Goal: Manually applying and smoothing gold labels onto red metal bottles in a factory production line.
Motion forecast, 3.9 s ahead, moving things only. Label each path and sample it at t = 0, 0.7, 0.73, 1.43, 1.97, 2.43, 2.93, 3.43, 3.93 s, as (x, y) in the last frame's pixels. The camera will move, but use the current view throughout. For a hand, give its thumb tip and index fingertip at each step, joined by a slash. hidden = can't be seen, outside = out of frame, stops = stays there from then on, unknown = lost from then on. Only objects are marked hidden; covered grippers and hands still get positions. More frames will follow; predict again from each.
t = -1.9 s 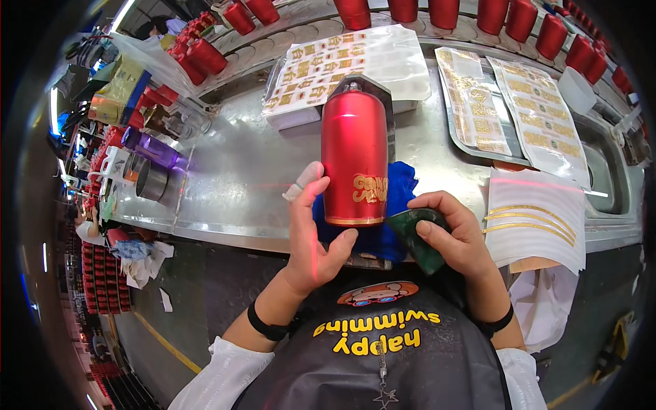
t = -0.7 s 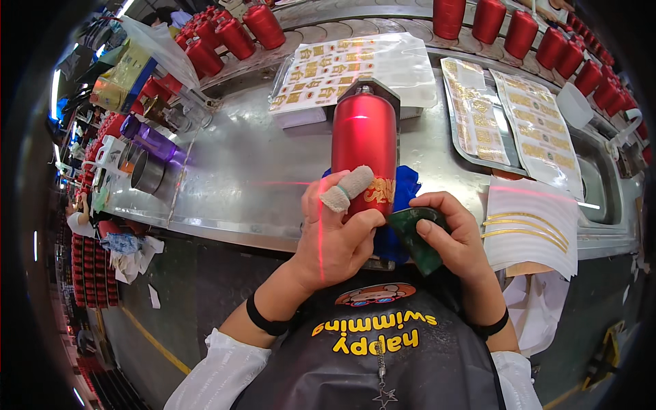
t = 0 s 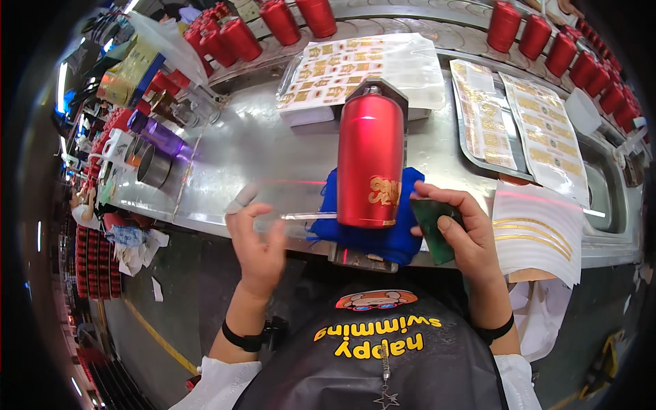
red metal bottle with gold decals: (370, 159) (373, 141) (372, 140) (363, 151) (342, 149) (340, 150) (355, 155) (364, 159) (364, 161)
dark green squeegee: (436, 228) (392, 250) (396, 252) (584, 311) (571, 282) (557, 257) (540, 231) (543, 238) (534, 253)
thin gold label strip: (308, 216) (375, 154) (374, 153) (579, 256) hidden hidden hidden hidden hidden
thin gold label strip: (533, 238) (533, 238) (533, 238) (533, 238) (533, 238) (533, 238) (522, 236) (521, 234) (511, 248)
left hand: (297, 223)/(286, 204) (349, 175)/(329, 134) (349, 176)/(328, 134) (365, 211)/(335, 158) (342, 205)/(313, 156) (340, 208)/(309, 159) (356, 216)/(322, 163) (366, 223)/(328, 166) (363, 227)/(328, 170)
right hand: (439, 218)/(429, 198) (372, 223)/(363, 213) (373, 224)/(366, 216) (603, 296)/(596, 298) (570, 296)/(573, 305) (587, 297)/(591, 291) (536, 246)/(528, 226) (528, 248)/(528, 235) (514, 262)/(520, 252)

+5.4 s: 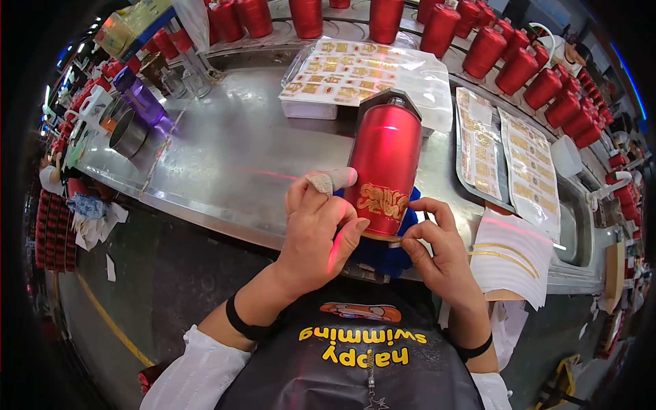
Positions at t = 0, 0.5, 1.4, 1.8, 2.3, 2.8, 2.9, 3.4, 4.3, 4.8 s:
dark green squeegee: (428, 242) (437, 246) (440, 250) stops
left hand: (363, 222)/(348, 219) (375, 227)/(350, 176) (373, 227)/(347, 171) (374, 226)/(346, 169) (373, 228)/(346, 170) (365, 224)/(346, 174) (362, 236)/(354, 201) (356, 255)/(363, 260) (353, 246)/(366, 255) (347, 250)/(360, 254)
right hand: (405, 244)/(408, 241) (415, 243)/(417, 243) (419, 245)/(423, 248) (418, 246)/(421, 248) (419, 246)/(421, 249) (418, 245)/(420, 248) (419, 244)/(419, 248) (418, 252)/(422, 251) stops

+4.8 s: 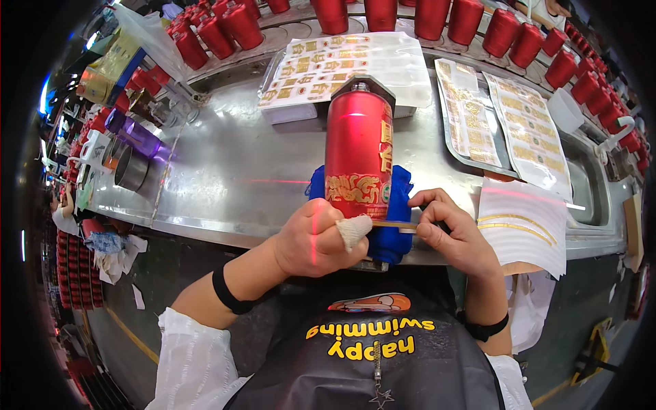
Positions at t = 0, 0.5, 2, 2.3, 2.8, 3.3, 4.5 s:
dark green squeegee: (441, 227) hidden (436, 221) (434, 219) (433, 220) (432, 219) (426, 218)
thin gold label strip: (390, 223) (391, 223) (386, 222) (384, 222) (383, 223) (381, 223) (372, 222)
right hand: (416, 231)/(425, 234) (416, 225)/(423, 232) (412, 231)/(421, 233) (409, 228)/(419, 230) (408, 229)/(419, 231) (405, 227)/(418, 230) (399, 223)/(413, 225)

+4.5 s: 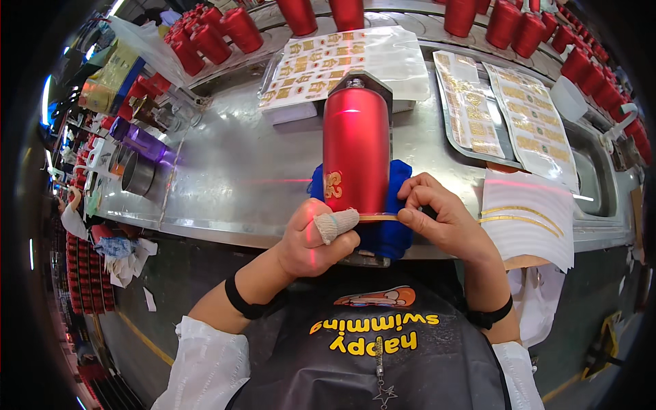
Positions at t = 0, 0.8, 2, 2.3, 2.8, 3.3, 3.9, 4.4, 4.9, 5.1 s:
thin gold label strip: (373, 217) (370, 218) (374, 215) (373, 216) (391, 216) (368, 217) (391, 217) (366, 215) (377, 216) (363, 216)
left hand: (342, 239)/(350, 238) (332, 235)/(338, 234) (357, 209)/(326, 169) (351, 212)/(322, 178) (362, 237)/(380, 232) (349, 231)/(341, 210) (363, 240)/(381, 233) (343, 230)/(345, 221) (352, 239)/(371, 237) (361, 218)/(367, 190)
right hand: (400, 218)/(415, 220) (408, 219)/(420, 221) (413, 213)/(426, 218) (411, 214)/(424, 219) (406, 216)/(418, 217) (399, 218)/(412, 217) (398, 222)/(412, 220) (399, 221)/(412, 220) (398, 221)/(410, 219) (403, 219)/(408, 213)

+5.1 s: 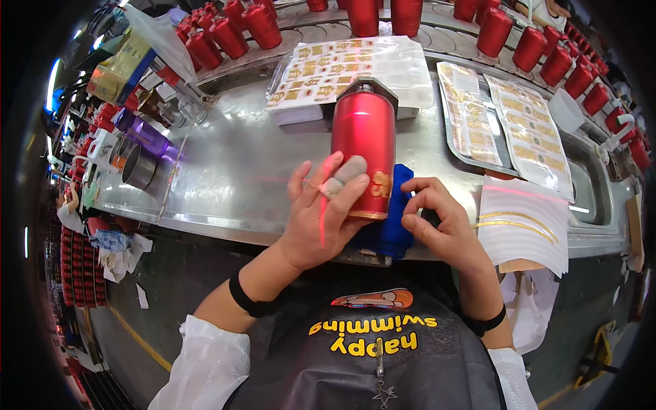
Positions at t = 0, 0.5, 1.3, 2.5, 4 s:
dark green squeegee: (429, 218) (413, 237) (408, 236) (410, 235) (408, 240)
thin gold label strip: (367, 215) (372, 217) (347, 214) (375, 217) (372, 217)
left hand: (364, 218)/(372, 190) (363, 212)/(344, 163) (371, 210)/(345, 159) (354, 239)/(365, 233) (365, 211)/(351, 172)
right hand: (405, 220)/(410, 214) (412, 223)/(401, 203) (408, 220)/(395, 201) (410, 217)/(399, 201) (409, 225)/(398, 208)

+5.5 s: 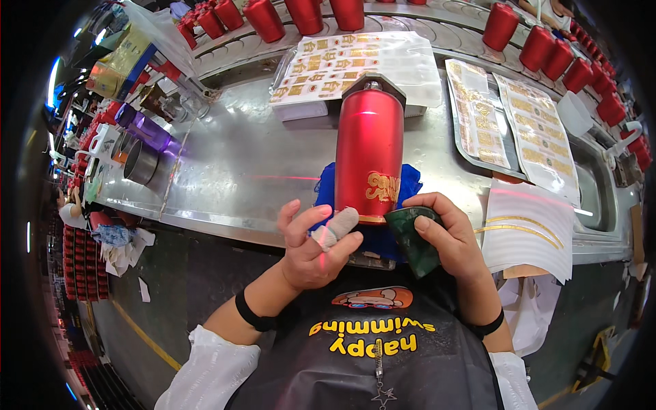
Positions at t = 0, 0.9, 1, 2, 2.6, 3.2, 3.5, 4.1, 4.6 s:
dark green squeegee: (415, 238) (413, 221) (406, 218) (413, 240) (413, 240) (405, 241) (401, 242) (403, 242) (409, 242)
thin gold label strip: (369, 219) hidden hidden hidden hidden (371, 218) (348, 216) (362, 217) (365, 218)
left hand: (344, 242)/(355, 240) (359, 240)/(375, 234) (356, 238)/(371, 231) (360, 226)/(383, 207) (366, 222)/(403, 207) (362, 215)/(355, 175) (367, 215)/(359, 173) (350, 219)/(338, 183) (348, 222)/(347, 210)
right hand: (416, 221)/(405, 205) (412, 207)/(420, 201) (403, 205)/(413, 199) (405, 226)/(413, 215) (402, 229)/(410, 214) (395, 229)/(401, 215) (389, 230)/(394, 215) (394, 228)/(399, 216) (399, 227)/(405, 217)

